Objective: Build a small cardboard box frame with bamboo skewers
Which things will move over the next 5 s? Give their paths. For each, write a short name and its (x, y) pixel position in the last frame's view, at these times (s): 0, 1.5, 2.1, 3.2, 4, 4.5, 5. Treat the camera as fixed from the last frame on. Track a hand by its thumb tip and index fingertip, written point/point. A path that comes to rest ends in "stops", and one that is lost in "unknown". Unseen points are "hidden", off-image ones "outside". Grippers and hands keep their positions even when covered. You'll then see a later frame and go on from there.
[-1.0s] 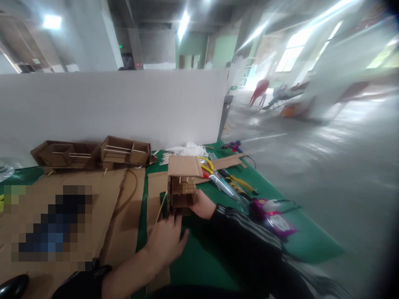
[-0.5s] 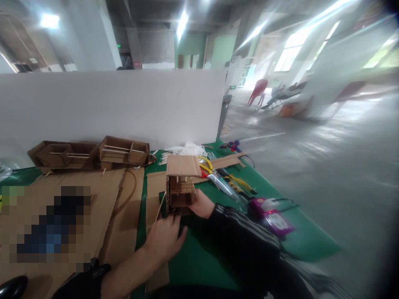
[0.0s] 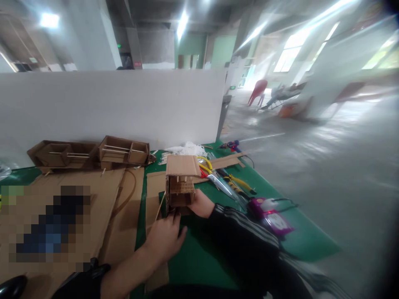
left hand: (183, 226)/(179, 211) (186, 225)/(185, 208) (188, 223)/(187, 206) (186, 223)/(186, 212) (184, 222)/(187, 213) (183, 203)/(197, 183) (183, 184)/(200, 174)
right hand: (177, 203)/(175, 202) (178, 203)/(174, 201) (178, 202)/(175, 202) (185, 178)/(182, 176) (189, 172)/(186, 172) (193, 172)/(189, 174) (192, 174)/(187, 173)

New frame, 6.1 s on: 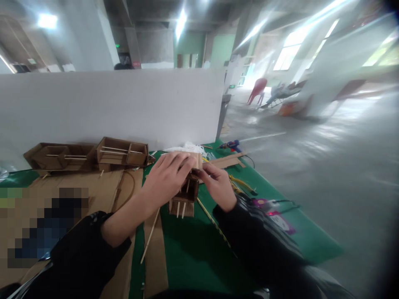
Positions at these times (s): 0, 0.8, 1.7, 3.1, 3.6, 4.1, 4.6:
pair of bamboo skewers: (182, 206) (186, 211) (195, 201) (197, 205) (191, 198) (197, 193) (193, 191)
left hand: (186, 172)/(194, 159) (184, 166)/(192, 155) (179, 165)/(184, 153) (181, 166)/(185, 163) (175, 162)/(180, 158) (177, 163)/(183, 157) (181, 170)/(182, 150)
right hand: (197, 170)/(194, 173) (187, 207)/(180, 205) (190, 186)/(188, 194) (190, 188)/(196, 191) (189, 196)/(191, 185) (194, 189)/(191, 189) (191, 192)/(190, 195)

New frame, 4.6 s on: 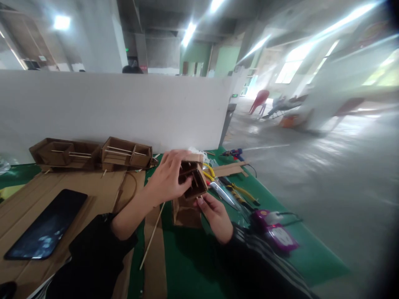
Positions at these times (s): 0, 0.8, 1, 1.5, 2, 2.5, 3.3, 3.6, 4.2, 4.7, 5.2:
pair of bamboo skewers: (199, 198) (197, 198) (195, 198) (190, 202) (188, 204) (186, 204) (185, 204) (190, 199) (191, 202) stops
left hand: (189, 175)/(191, 155) (185, 182)/(190, 155) (183, 183)/(187, 156) (182, 176)/(188, 157) (183, 174)/(189, 159) (181, 168)/(186, 161) (181, 167)/(188, 160) (181, 168)/(191, 161) (181, 177)/(189, 173) (175, 181)/(189, 154) (183, 184)/(185, 157)
right hand: (198, 198)/(195, 201) (195, 198)/(192, 198) (194, 198)/(191, 197) (187, 199)/(182, 197) (185, 198)/(183, 201) (182, 200)/(180, 201) (181, 205)/(179, 212) (187, 200)/(187, 207) (192, 201)/(191, 209) (192, 201)/(192, 210) (192, 202)/(193, 213)

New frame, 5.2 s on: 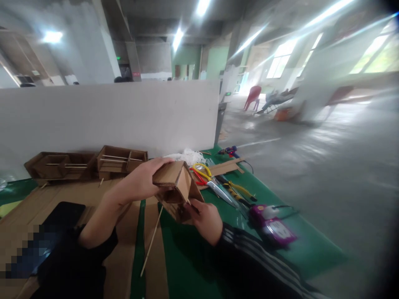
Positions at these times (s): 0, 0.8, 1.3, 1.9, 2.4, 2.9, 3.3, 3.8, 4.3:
left hand: (174, 187)/(175, 160) (173, 181)/(179, 161) (171, 176)/(182, 160) (171, 177)/(185, 163) (171, 178)/(185, 165) (172, 180)/(187, 163) (173, 179)/(186, 163) (176, 180)/(189, 165) (174, 179)/(190, 167)
right hand: (187, 203)/(189, 214) (184, 206)/(183, 214) (185, 206)/(183, 212) (186, 204)/(183, 211) (186, 204)/(185, 212) (186, 204)/(183, 210) (186, 205)/(183, 208) (185, 205)/(183, 207) (193, 203)/(191, 210)

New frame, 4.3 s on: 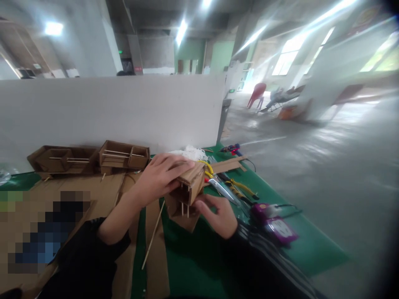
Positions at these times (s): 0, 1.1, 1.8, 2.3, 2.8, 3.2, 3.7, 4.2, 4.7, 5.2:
small cardboard box frame: (186, 191) (194, 195) (194, 196) (195, 197) (196, 197) (196, 197) (197, 195) (198, 195) (199, 196) (200, 211)
pair of bamboo skewers: (185, 208) (193, 215) (191, 216) (190, 216) (188, 216) (189, 216) (188, 214) (188, 215) (189, 216) hidden
left hand: (177, 175)/(194, 164) (184, 183)/(195, 172) (182, 179)/(196, 170) (181, 177)/(196, 170) (180, 177)/(195, 171) (181, 176)/(195, 170) (181, 182)/(193, 170) (188, 184)/(193, 173) (186, 184)/(195, 181) (202, 245)/(190, 208)
right hand: (196, 200)/(194, 206) (199, 209)/(199, 176) (202, 213)/(200, 177) (201, 210)/(200, 177) (201, 209)/(200, 177) (201, 208)/(200, 178) (202, 209)/(202, 177) (202, 212)/(202, 178) (201, 218)/(204, 177) (198, 240)/(205, 187)

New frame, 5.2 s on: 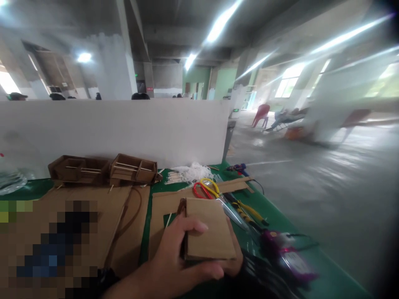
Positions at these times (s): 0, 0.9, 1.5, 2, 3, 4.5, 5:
small cardboard box frame: (207, 233) (200, 220) (196, 218) stops
left hand: (210, 269)/(198, 229) (201, 234)/(193, 214) (197, 222)/(190, 206) (197, 222)/(192, 207) (198, 222)/(191, 207) (199, 220)/(192, 205) (199, 219)/(193, 205)
right hand: (204, 265)/(212, 207) (201, 256)/(205, 205) (200, 248)/(202, 203) (201, 249)/(203, 202) (191, 251)/(209, 213) (189, 243)/(211, 220) (196, 265)/(192, 247)

